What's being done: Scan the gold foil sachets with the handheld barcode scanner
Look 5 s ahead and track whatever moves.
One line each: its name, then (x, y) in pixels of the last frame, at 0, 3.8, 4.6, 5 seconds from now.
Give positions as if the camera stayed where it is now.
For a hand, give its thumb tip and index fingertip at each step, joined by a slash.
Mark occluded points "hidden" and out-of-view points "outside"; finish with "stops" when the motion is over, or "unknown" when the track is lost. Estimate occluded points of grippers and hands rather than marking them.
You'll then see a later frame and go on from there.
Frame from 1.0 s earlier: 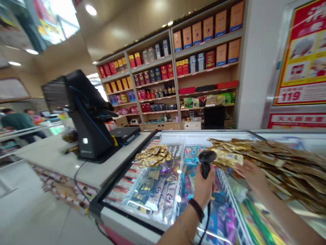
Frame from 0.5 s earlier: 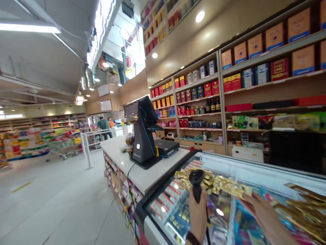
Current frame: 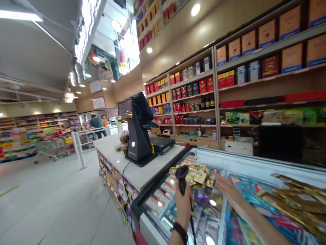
black handheld barcode scanner: (182, 178) hidden (279, 206) (273, 205)
gold foil sachet: hidden hidden (324, 240) outside
right hand: (213, 177)/(213, 176) (299, 203)/(292, 198) outside outside

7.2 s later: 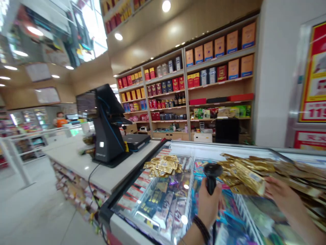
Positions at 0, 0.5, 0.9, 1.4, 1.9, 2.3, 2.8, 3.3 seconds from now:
black handheld barcode scanner: (211, 176) (155, 169) (151, 169) (193, 165) (209, 173) (221, 179) (228, 183) (235, 188)
gold foil sachet: (249, 178) (181, 161) hidden hidden hidden hidden hidden hidden
gold foil sachet: hidden hidden hidden (240, 187) (242, 188) (245, 194) (248, 191) (253, 189)
left hand: (221, 180)/(214, 184) (161, 170)/(159, 172) (157, 170)/(154, 174) (202, 169)/(196, 173) unknown
right hand: (261, 183)/(265, 179) (186, 160)/(189, 158) unknown

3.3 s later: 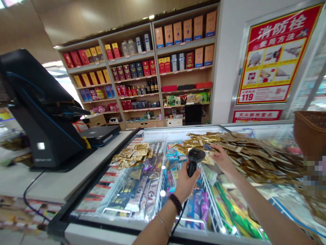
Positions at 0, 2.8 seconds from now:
black handheld barcode scanner: (194, 161) (178, 150)
left hand: (203, 167)/(195, 166) (186, 152)/(181, 156)
right hand: (207, 154)/(209, 147) (205, 160)/(200, 157)

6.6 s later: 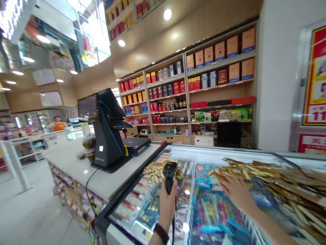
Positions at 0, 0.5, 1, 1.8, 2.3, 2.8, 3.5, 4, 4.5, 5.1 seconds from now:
black handheld barcode scanner: (170, 175) (223, 182) (240, 198) (239, 197) (172, 176) (150, 178) (200, 171) (217, 184) (227, 190) (231, 192)
gold foil sachet: hidden (251, 194) (268, 186) (265, 186) (214, 179) hidden hidden hidden hidden hidden
gold foil sachet: hidden hidden hidden hidden hidden hidden hidden (243, 187) (245, 187) (250, 186)
left hand: (176, 178)/(173, 182) (236, 189)/(227, 192) (257, 210)/(242, 208) (257, 209)/(242, 210) (178, 180)/(176, 183) (156, 178)/(154, 182) (209, 175)/(202, 180) (229, 188)/(221, 194) (243, 198)/(231, 197) (246, 202)/(236, 204)
right hand: (221, 185)/(217, 182) (258, 204)/(258, 188) (276, 190)/(277, 191) (275, 190)/(279, 192) (222, 182)/(227, 178) (186, 164)/(186, 164) (245, 191)/(241, 187) (250, 194)/(254, 187) (247, 190)/(250, 188) (251, 187)/(255, 188)

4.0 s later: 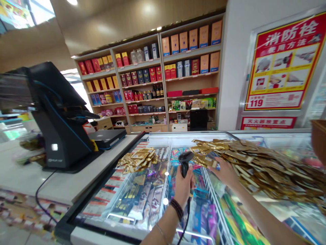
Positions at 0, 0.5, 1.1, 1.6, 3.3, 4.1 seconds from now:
black handheld barcode scanner: (185, 163) (192, 166) (195, 167) (186, 162) (187, 160) (196, 169)
left hand: (193, 164)/(188, 170) (202, 170)/(195, 171) (204, 172)/(198, 175) (192, 166)/(188, 171) (196, 163)/(190, 167) (206, 174)/(198, 176)

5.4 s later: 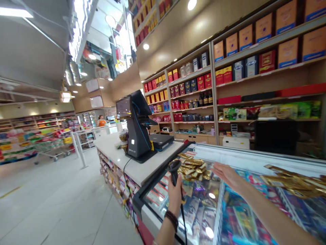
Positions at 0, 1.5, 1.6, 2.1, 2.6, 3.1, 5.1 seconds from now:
black handheld barcode scanner: (174, 171) (260, 195) (264, 196) (271, 201) (277, 204) (284, 210) (192, 169)
gold foil sachet: hidden (301, 210) (301, 209) (309, 211) (313, 211) (317, 214) hidden
left hand: (180, 172)/(178, 176) (282, 206)/(266, 206) (284, 208)/(267, 206) (295, 217)/(274, 209) (302, 223)/(278, 212) (312, 229)/(289, 225) (200, 173)/(196, 178)
right hand: (213, 165)/(215, 163) (308, 217)/(314, 204) (310, 217)/(315, 198) (311, 207)/outside (309, 208)/(325, 204) (311, 208)/(324, 202) (325, 197)/(319, 189)

